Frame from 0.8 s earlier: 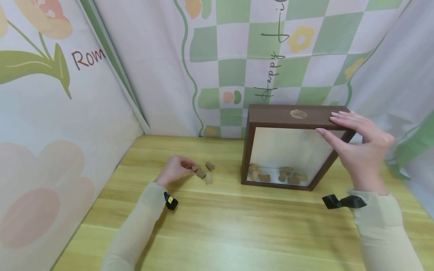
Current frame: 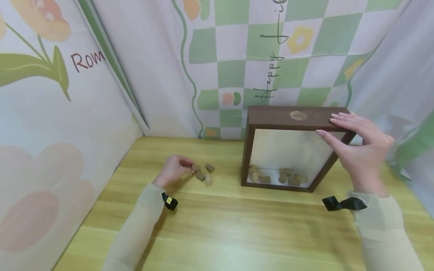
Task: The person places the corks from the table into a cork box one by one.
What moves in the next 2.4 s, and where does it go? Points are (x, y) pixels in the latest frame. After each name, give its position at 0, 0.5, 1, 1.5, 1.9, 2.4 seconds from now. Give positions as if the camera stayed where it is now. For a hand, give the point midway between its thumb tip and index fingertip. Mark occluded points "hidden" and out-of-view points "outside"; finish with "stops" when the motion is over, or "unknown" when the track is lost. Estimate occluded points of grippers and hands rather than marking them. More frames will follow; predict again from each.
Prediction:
tan cork: (196, 168) (210, 135) (245, 106) (281, 98) (300, 103) (298, 110)
left hand: (203, 167) (217, 136) (251, 106) (286, 99) (305, 102) (305, 109)

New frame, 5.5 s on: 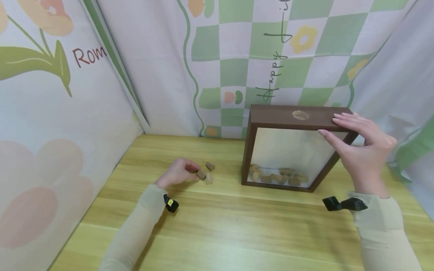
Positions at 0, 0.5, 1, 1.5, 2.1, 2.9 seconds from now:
brown cork: (201, 175) (202, 175) (200, 173) (202, 149) (228, 114) (270, 101)
left hand: (209, 174) (209, 175) (208, 171) (209, 148) (233, 116) (276, 101)

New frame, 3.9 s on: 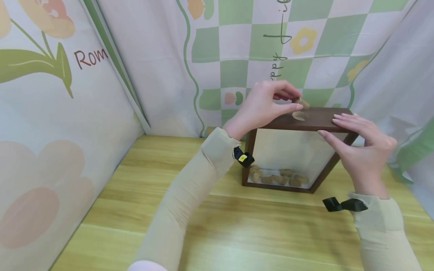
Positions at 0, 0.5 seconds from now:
brown cork: (302, 103) (303, 114)

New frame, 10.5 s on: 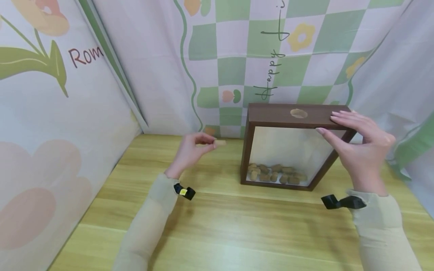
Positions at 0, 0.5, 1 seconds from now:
pale beige cork: (220, 143) (234, 110) (266, 95)
left hand: (225, 143) (238, 111) (268, 96)

